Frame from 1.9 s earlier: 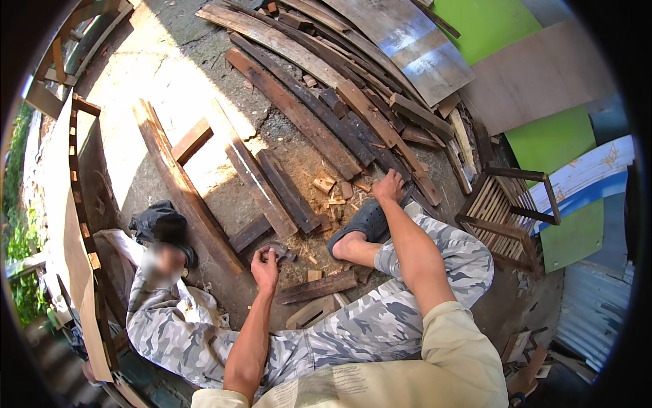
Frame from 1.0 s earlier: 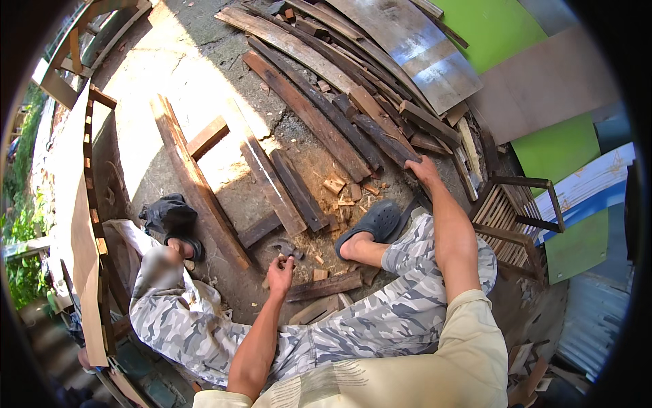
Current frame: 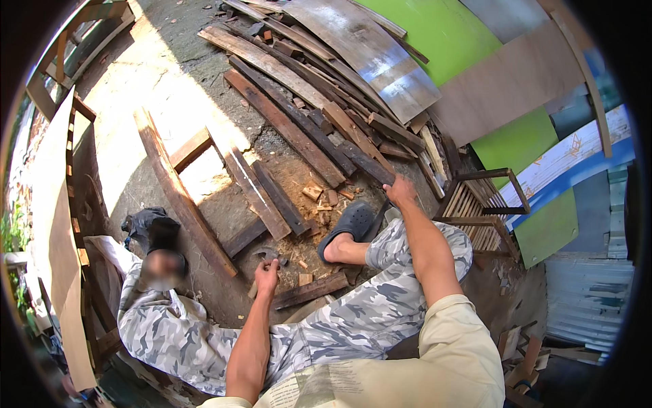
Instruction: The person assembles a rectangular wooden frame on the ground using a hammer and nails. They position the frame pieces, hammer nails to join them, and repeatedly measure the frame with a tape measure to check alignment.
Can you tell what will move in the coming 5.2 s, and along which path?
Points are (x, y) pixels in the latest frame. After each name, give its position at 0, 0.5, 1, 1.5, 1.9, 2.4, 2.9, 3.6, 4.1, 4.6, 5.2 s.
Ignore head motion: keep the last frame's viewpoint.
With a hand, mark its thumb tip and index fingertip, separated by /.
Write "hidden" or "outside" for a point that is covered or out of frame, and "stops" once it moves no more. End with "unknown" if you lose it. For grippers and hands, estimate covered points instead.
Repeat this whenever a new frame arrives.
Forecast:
dark weathered wooden plank: (364, 161) (366, 178) stops
short dark flat plank: (280, 198) (280, 198) (278, 197) (289, 186) (292, 176) (287, 176) stops
short thick brown timber piece: (311, 291) (311, 291) (311, 291) (308, 288) (317, 288) (309, 289) (294, 274) (240, 262) (185, 270) (191, 267) (236, 281)
claw hammer with wooden handle: (264, 265) (264, 265) (264, 265) (264, 265) (264, 265) (264, 265) (264, 265) (268, 266) (271, 267) (276, 267) (304, 273)
left hand: (275, 259)/(274, 263) (280, 266)/(277, 269) (277, 288)/(273, 294) (285, 300)/(273, 294) (294, 304)/(291, 293) (301, 297)/(294, 297) (279, 274)/(277, 277) (240, 246)/(245, 249) (179, 275)/(208, 248) (194, 271)/(215, 257) (250, 282)/(234, 264)
right hand: (386, 186)/(399, 178) (309, 219)/(318, 211) (297, 235)/(307, 214) (313, 213)/(327, 204) (342, 190)/(346, 190) (318, 282)/(325, 267) (318, 274)/(315, 263) (265, 254)/(271, 252) (260, 268)/(267, 275) (271, 262)/(279, 272) (303, 277)/(310, 274)

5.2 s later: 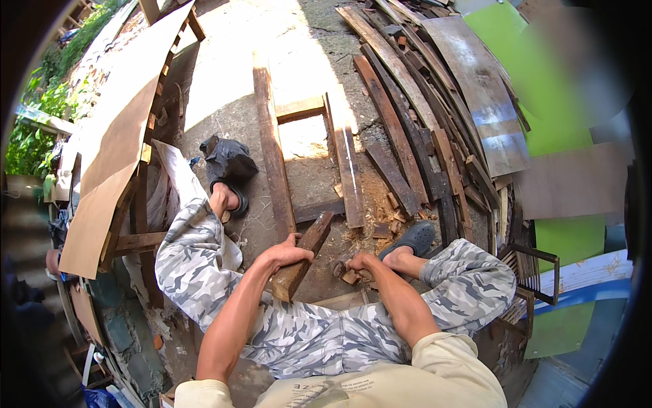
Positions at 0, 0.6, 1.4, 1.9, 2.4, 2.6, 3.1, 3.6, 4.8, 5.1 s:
claw hammer with wooden handle: (348, 269) (356, 251) (343, 233) (333, 251) (335, 252) (333, 238) (346, 244) (332, 244) (329, 232) (332, 252)
left hand: (313, 261)/(297, 237) (296, 254)/(278, 230) (308, 253)/(289, 231) (311, 261)/(296, 237) (312, 257)/(297, 231) (311, 256)/(296, 230) (307, 254)/(291, 229) (311, 256)/(295, 229) (314, 262)/(293, 234) (316, 261)/(295, 231)
right hand: (346, 273)/(352, 273) (360, 264)/(361, 257) (343, 246)/(351, 227) (337, 262)/(339, 249) (336, 262)/(340, 251) (333, 249)/(339, 235) (348, 254)/(351, 243) (335, 256)/(340, 246) (329, 245)/(335, 233) (336, 260)/(340, 250)

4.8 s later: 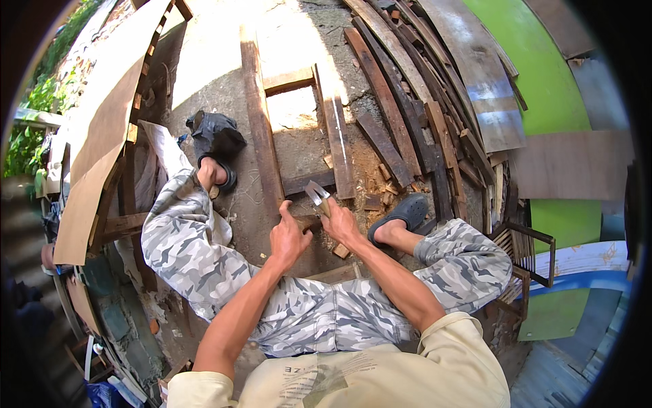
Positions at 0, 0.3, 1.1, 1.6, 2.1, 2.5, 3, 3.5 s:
short thick brown timber piece: (304, 223) (304, 223) (306, 225) (307, 231) (304, 220) (303, 220) (302, 215) (294, 201)
claw hammer with wooden handle: (323, 202) (326, 223) (318, 199) (332, 200) (329, 195) (332, 192) (337, 199) (327, 206)
left hand: (308, 233)/(285, 203) (309, 232)/(287, 200) (313, 237)/(295, 206) (307, 243)/(304, 216) (308, 241)/(313, 228) (311, 243)/(313, 232) (301, 232)/(298, 209) (296, 210)/(287, 186)
right hand: (323, 216)/(329, 203) (331, 231)/(335, 221) (326, 215)/(329, 206) (337, 212)/(340, 204) (327, 206)/(335, 199) (330, 204)/(337, 194) (333, 209)/(340, 199) (328, 218)/(331, 208)

